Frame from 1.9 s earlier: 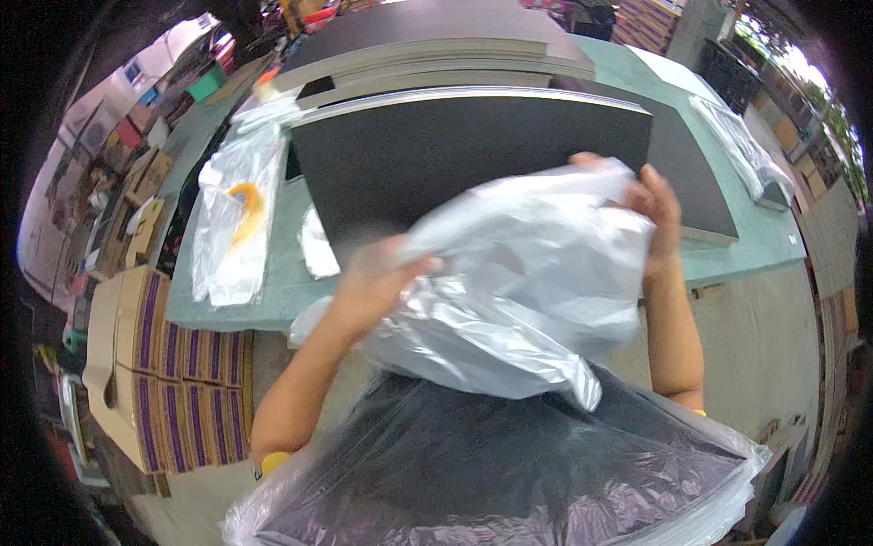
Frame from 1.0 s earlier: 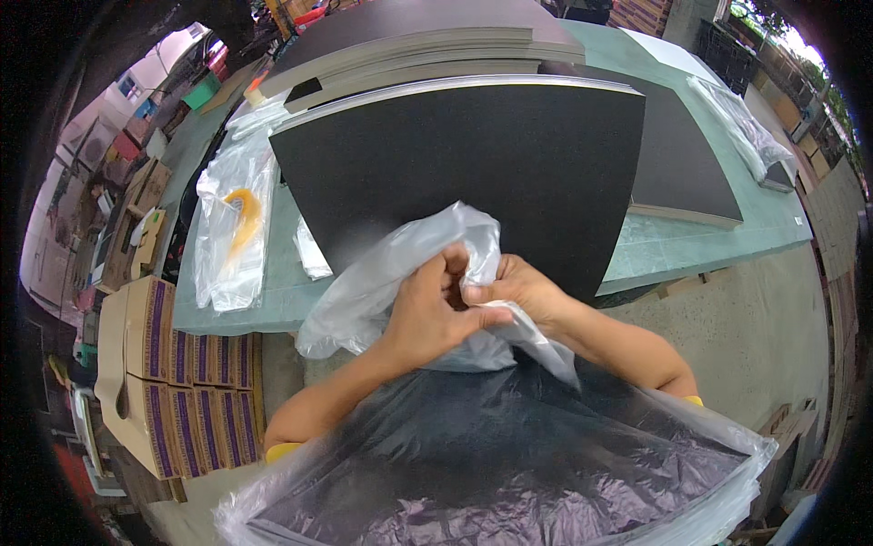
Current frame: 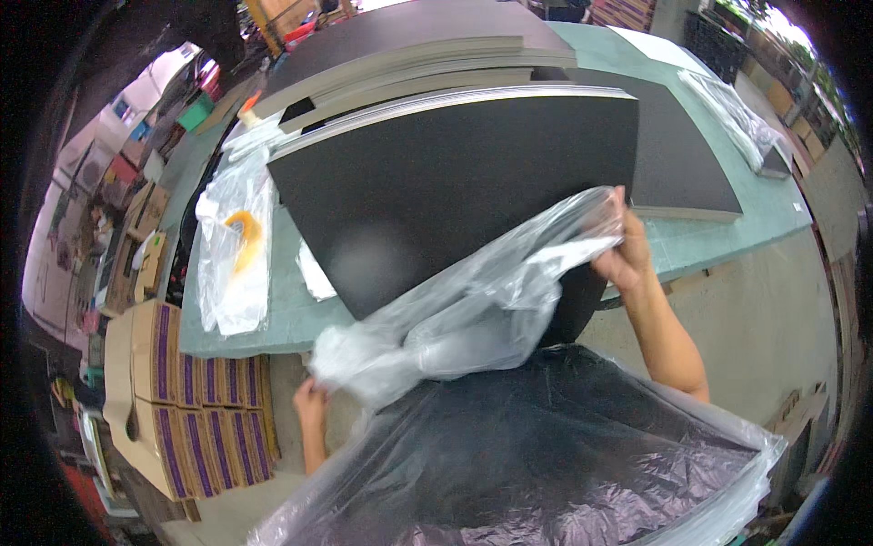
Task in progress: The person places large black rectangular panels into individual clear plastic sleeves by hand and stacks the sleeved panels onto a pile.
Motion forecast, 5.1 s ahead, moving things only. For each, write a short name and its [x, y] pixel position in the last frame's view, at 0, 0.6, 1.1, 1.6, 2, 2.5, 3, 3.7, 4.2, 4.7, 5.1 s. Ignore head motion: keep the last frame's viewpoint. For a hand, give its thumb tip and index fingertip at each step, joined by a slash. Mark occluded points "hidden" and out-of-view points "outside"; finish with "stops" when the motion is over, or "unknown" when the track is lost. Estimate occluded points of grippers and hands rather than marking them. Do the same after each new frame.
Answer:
clear plastic sleeve: hidden [483, 347] [474, 366] [479, 370] [480, 371] [472, 359] [518, 301] [496, 380] [559, 259] [545, 243] [553, 255]
bunch of clear plastic sleeves: [457, 311] [298, 304] [344, 320] [341, 323] [338, 327] [329, 324] [296, 307] [349, 293] [356, 322] [283, 289] [288, 315]
left hand: [321, 389]/[322, 379] [424, 320]/[419, 324] [496, 317]/[488, 319] [501, 330]/[491, 330] [493, 329]/[487, 328] [461, 318]/[459, 318] [510, 365]/[506, 341] [438, 417]/[450, 411] [439, 398]/[436, 384] [370, 348]/[366, 344] [348, 360]/[337, 346]
right hand: [624, 194]/[618, 203] [536, 292]/[535, 301] [506, 284]/[490, 304] [498, 303]/[490, 315] [504, 298]/[498, 311] [527, 305]/[514, 311] [645, 313]/[640, 224] [563, 413]/[576, 409] [647, 215]/[633, 196] [664, 230]/[646, 201] [716, 150]/[718, 117]

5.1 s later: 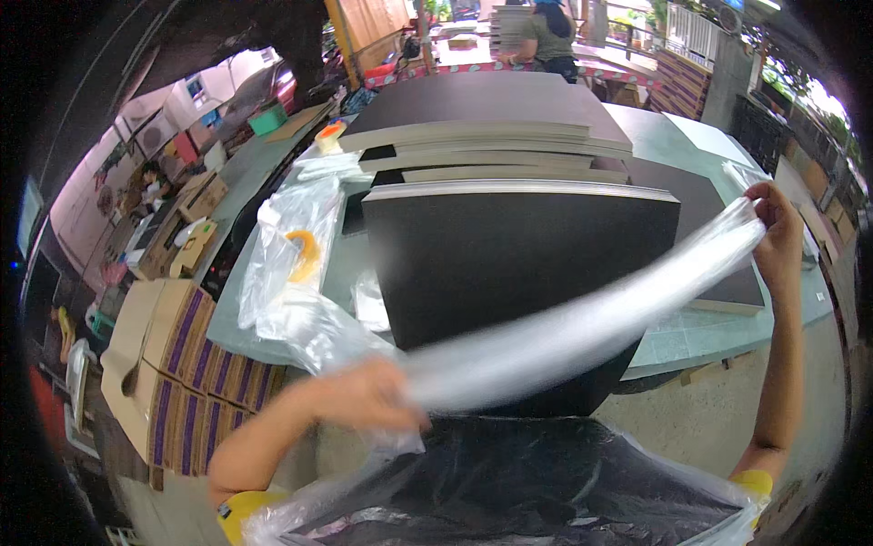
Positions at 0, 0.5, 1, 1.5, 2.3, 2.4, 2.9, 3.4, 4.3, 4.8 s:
large black panel with white reverse: [516, 280] [513, 304] [520, 359] [532, 357] [526, 461] [527, 469] [528, 479] [498, 481] [518, 487] [529, 484]
clear plastic sleeve: [580, 328] [509, 237] [524, 338] [535, 370] [527, 460] [524, 471] [528, 479] [499, 481] [518, 487] [529, 484]
bunch of clear plastic sleeves: [334, 341] [341, 347] [349, 399] [356, 420] [384, 397] [369, 408] [370, 405] [393, 406] [402, 405] [508, 332]
left hand: [382, 392]/[373, 378] [338, 247]/[357, 196] [315, 303]/[322, 260] [317, 369]/[324, 355] [364, 427]/[384, 423] [381, 517]/[420, 511] [465, 430]/[472, 425] [467, 430]/[468, 425] [469, 429]/[475, 423] [517, 358]/[493, 305]
right hand: [730, 242]/[734, 212] [696, 241]/[671, 192] [732, 307]/[728, 265] [672, 366]/[659, 349] [715, 386]/[686, 386] [699, 477]/[652, 486] [565, 434]/[543, 418] [655, 528]/outside [533, 449]/[526, 428] [519, 365]/[518, 340]

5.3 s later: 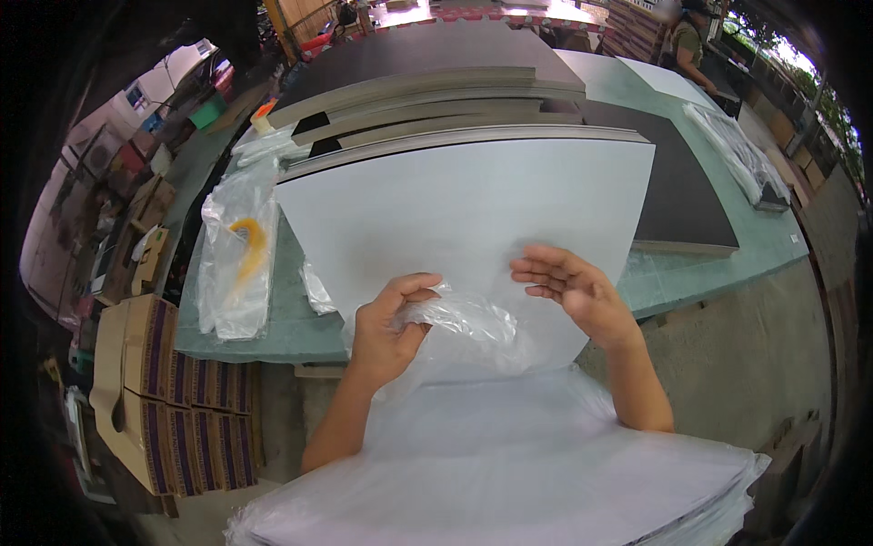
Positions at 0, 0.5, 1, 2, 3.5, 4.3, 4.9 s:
bunch of clear plastic sleeves: [457, 332] [454, 348] [411, 350] [411, 350] [407, 363] [397, 367] [395, 361]
left hand: [425, 323]/[431, 281] [423, 324]/[406, 273] [502, 371]/[485, 326] [490, 363]/[491, 327] [486, 368]/[489, 338] [493, 371]/[497, 342] [494, 374]/[499, 348]
right hand: [553, 319]/[524, 260] [514, 356]/[515, 351] [484, 343]/[489, 358] [510, 336]/[512, 344] [713, 545]/[698, 523] [682, 529]/[719, 542] outside

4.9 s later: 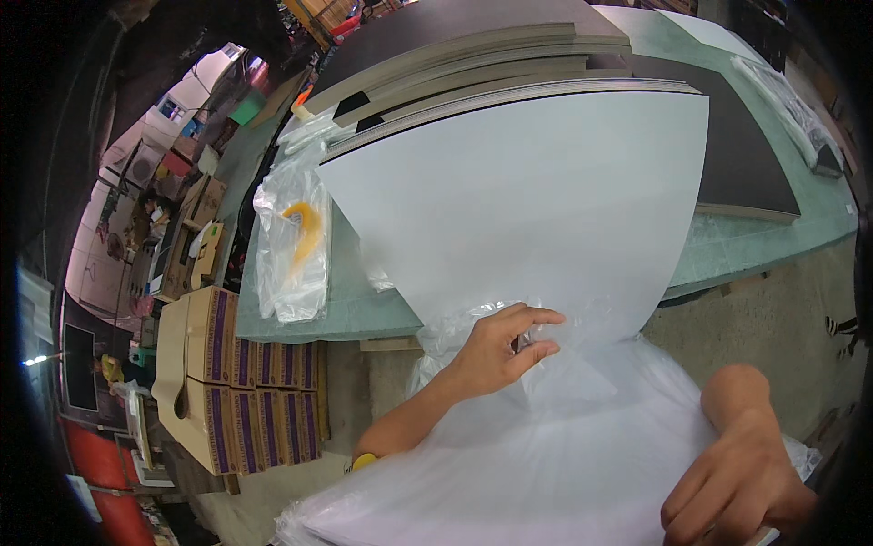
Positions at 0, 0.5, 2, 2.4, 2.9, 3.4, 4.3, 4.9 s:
clear plastic sleeve: hidden hidden [515, 283] [550, 307] [537, 321] [594, 335] [583, 345] [551, 360]
bunch of clear plastic sleeves: [453, 339] [459, 335] [401, 344] [410, 344] [455, 286] [446, 330] [468, 394] [442, 322]
left hand: [554, 350]/[559, 322] [547, 348]/[552, 319] [370, 274]/[367, 279] [576, 381]/[566, 354] [514, 352]/[487, 350] [558, 342]/[548, 315] [477, 315]/[479, 320] [427, 415]/[449, 398]

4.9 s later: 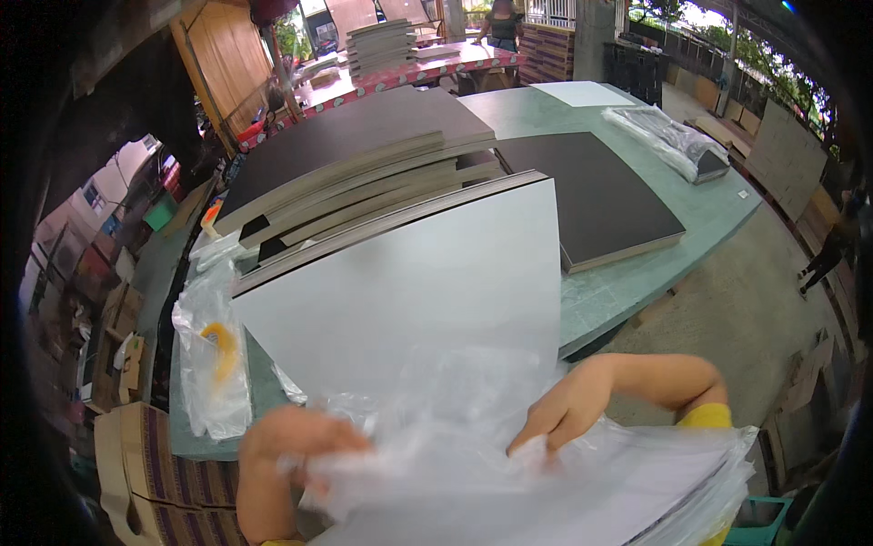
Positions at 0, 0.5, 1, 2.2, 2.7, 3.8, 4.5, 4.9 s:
large black panel with white reverse: [416, 300] [416, 300] [416, 300] [399, 346] [463, 423] [501, 488] [502, 518] [502, 518]
clear plastic sleeve: [450, 437] [517, 386] [469, 316] [408, 295] [463, 424] [505, 487] [506, 520] [506, 520]
bunch of clear plastic sleeves: [348, 423] [348, 448] [345, 445] [303, 422] [339, 486] [304, 466] [400, 387] [415, 405]
left hand: [355, 499]/[370, 482] [374, 466]/[372, 457] [325, 433]/[321, 427] [221, 367]/[226, 306] [329, 452]/[335, 448] [429, 450]/[429, 445] [353, 367]/[336, 347] [359, 376]/[337, 352]
right hand: [537, 429]/[538, 430] [593, 335]/[588, 327] [570, 273]/[556, 254] [612, 231]/[586, 200] [573, 379]/[562, 367] [523, 434]/[512, 426] [475, 432]/[449, 409] [465, 399]/[457, 400]

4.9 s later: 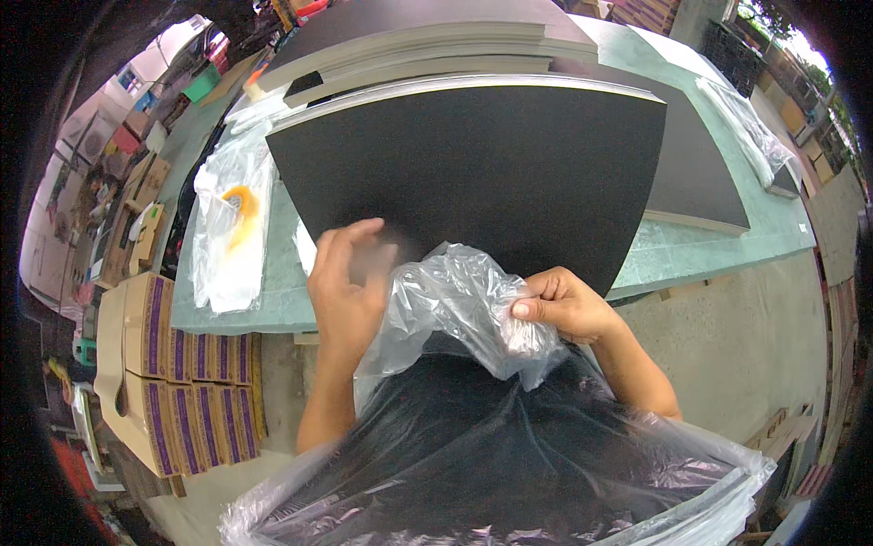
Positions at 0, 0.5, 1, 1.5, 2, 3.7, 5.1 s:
bunch of clear plastic sleeves: [457, 307] [484, 335] [476, 340] [482, 346] [482, 347] [252, 398] [490, 371]
left hand: [401, 257]/[382, 223] [498, 323]/[485, 262] [450, 312]/[451, 315] [489, 316]/[476, 308] [494, 322]/[484, 313] outside/[450, 497] [407, 286]/[416, 287]
right hand: [518, 315]/[505, 314] [516, 283]/[505, 307] [516, 295]/[518, 296] [510, 265]/[508, 303] [517, 267]/[512, 304] [570, 277]/[560, 272] [503, 383]/[505, 393]

